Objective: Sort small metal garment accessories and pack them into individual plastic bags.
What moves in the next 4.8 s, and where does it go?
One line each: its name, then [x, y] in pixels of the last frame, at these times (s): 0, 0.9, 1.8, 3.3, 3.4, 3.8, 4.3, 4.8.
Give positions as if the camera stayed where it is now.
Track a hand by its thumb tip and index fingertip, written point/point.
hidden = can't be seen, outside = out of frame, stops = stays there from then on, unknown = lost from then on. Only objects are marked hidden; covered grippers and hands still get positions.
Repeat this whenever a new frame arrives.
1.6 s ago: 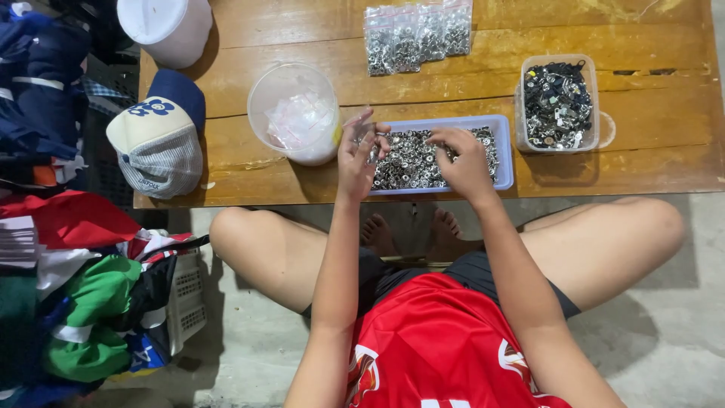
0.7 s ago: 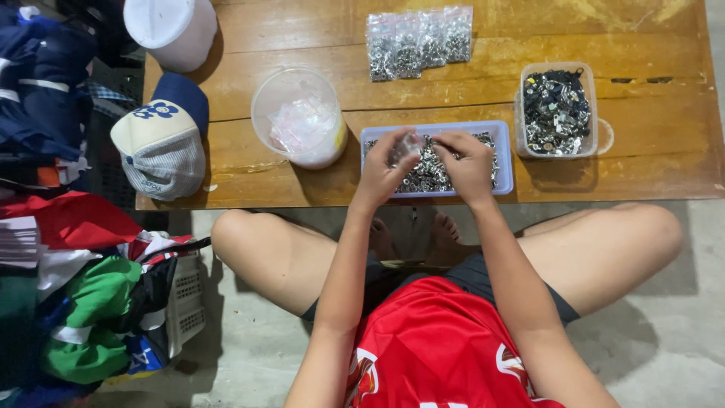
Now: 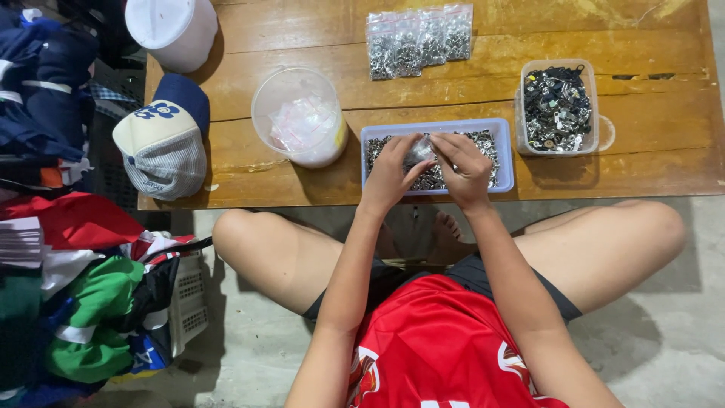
small clear zip bag of metal pieces: [420, 152] [418, 153] [373, 144] [409, 145] [410, 147] [422, 152] stops
left hand: [430, 161]/[422, 133] [432, 161]/[422, 133] [344, 128]/[376, 111] [425, 161]/[412, 126] [428, 161]/[413, 127] [434, 166]/[426, 135] stops
right hand: [431, 147]/[429, 139] [434, 149]/[424, 144] [417, 156]/[423, 140] [442, 140]/[440, 134] [446, 138]/[445, 131] [449, 137]/[450, 132] [433, 145]/[435, 139] [428, 150]/[424, 146]

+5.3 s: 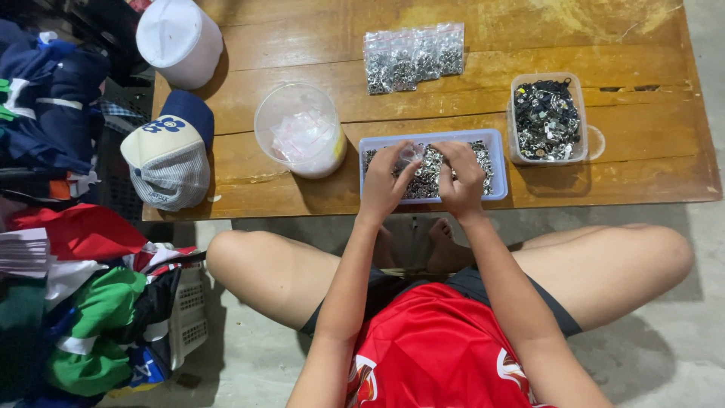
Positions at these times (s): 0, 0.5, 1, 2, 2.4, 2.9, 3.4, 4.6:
small clear zip bag of metal pieces: [409, 158] [413, 160] [423, 150] [427, 143] [387, 147] [396, 150] [401, 150] [429, 159]
left hand: [420, 163]/[413, 140] [391, 144]/[416, 125] [428, 160]/[421, 139] [431, 156]/[428, 145] [380, 142]/[386, 147] [378, 145]/[396, 126] [407, 145]/[404, 127] [442, 168]/[430, 137]
right hand: [446, 158]/[431, 145] [405, 180]/[415, 166] [416, 163]/[421, 138] [434, 154]/[432, 152] [434, 151]/[428, 147] [417, 176]/[415, 164] [435, 151]/[430, 143] [451, 149]/[444, 144]

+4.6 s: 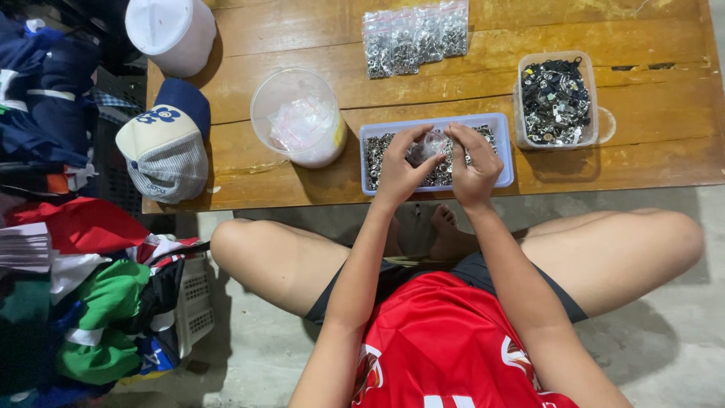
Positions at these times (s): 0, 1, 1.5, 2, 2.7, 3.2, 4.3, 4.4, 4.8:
small clear zip bag of metal pieces: [432, 146] [403, 142] [425, 140] [435, 133] [443, 111] [448, 39] stops
left hand: [445, 155]/[433, 122] [382, 133]/[390, 107] [438, 151]/[431, 120] [427, 145]/[424, 128] [426, 142]/[412, 116] [413, 146]/[415, 139] stops
right hand: [455, 136]/[448, 130] [415, 160]/[421, 129] [423, 156]/[434, 127] [429, 150]/[437, 137] [434, 123]/[440, 125] [430, 62]/[436, 64] [424, 70]/[431, 48] [411, 72]/[419, 63] [422, 78]/[418, 68]

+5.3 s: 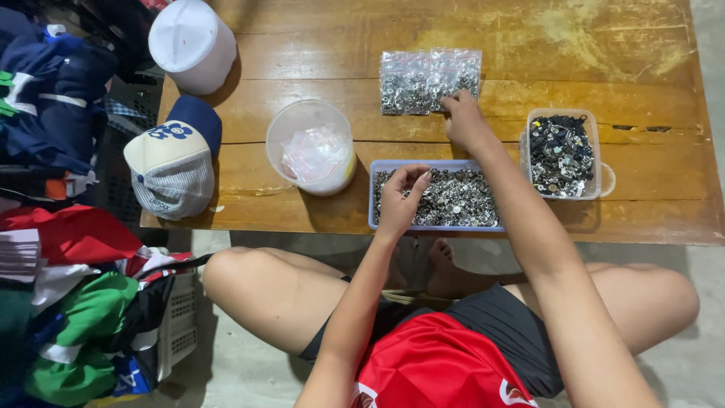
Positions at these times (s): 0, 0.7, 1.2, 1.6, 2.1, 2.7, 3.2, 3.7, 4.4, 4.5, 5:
small clear zip bag: hidden hidden hidden [319, 155] [444, 193] [440, 187] [439, 194] [443, 202] stops
left hand: [429, 175]/[429, 167] [327, 127]/[324, 120] [304, 135]/[306, 135] [328, 144]/[332, 142] [438, 200]/[437, 205] [440, 196]/[429, 162] [444, 210]/[451, 177] [452, 210]/[450, 190] stops
right hand: [450, 122]/[440, 106] [472, 172]/[470, 165] [467, 173]/[467, 168] [475, 177]/[473, 176] [449, 199]/[451, 200] [458, 192]/[456, 199] [443, 198]/[445, 205] [453, 195]/[453, 208] [450, 205]/[452, 212] stops

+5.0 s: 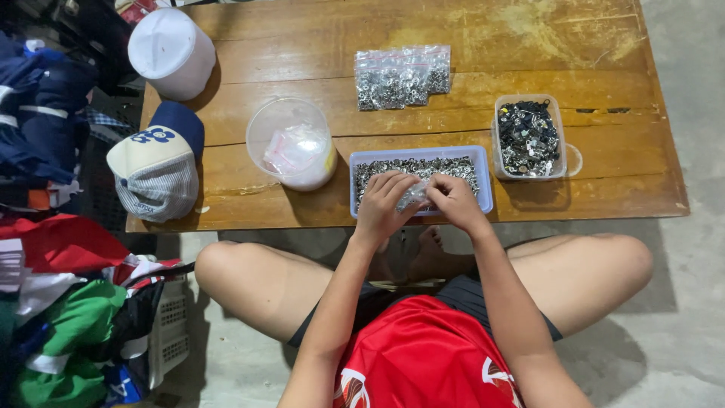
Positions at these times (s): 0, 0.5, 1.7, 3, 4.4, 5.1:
small clear zip bag: [415, 194] [413, 192] [410, 187] [409, 185] [400, 180] [407, 185]
left hand: [425, 200]/[420, 178] [424, 205]/[420, 174] [415, 199]/[415, 168] [419, 192]/[411, 168] [417, 186]/[398, 157] [422, 196]/[408, 164]
right hand: [424, 190]/[425, 199] [424, 195]/[423, 193] [411, 193]/[412, 196] [432, 178]/[429, 167] [416, 195]/[412, 183] [429, 164]/[428, 154]

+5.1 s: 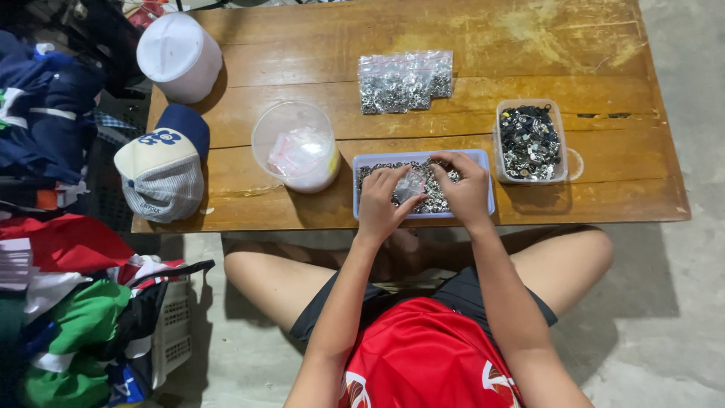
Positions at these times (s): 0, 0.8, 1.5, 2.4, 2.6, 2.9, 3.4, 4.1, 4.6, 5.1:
small clear zip bag: [409, 186] [411, 189] [403, 192] [391, 180] [393, 179] [393, 178] [394, 181] [394, 178] [400, 182] [404, 184]
left hand: [424, 197]/[410, 165] [425, 199]/[414, 168] [420, 196]/[410, 166] [408, 184]/[392, 162] [409, 183]/[393, 161] [410, 184]/[393, 162] [410, 184]/[393, 162] [410, 183]/[394, 160] [416, 189]/[399, 161] [415, 191]/[406, 168]
right hand: [431, 165]/[430, 156] [421, 176]/[416, 173] [411, 183]/[406, 180] [421, 188]/[421, 179] [423, 183]/[429, 166] [417, 189]/[422, 169] [420, 190]/[419, 183] [430, 180]/[424, 175] [428, 180]/[423, 177] [432, 174]/[425, 167]

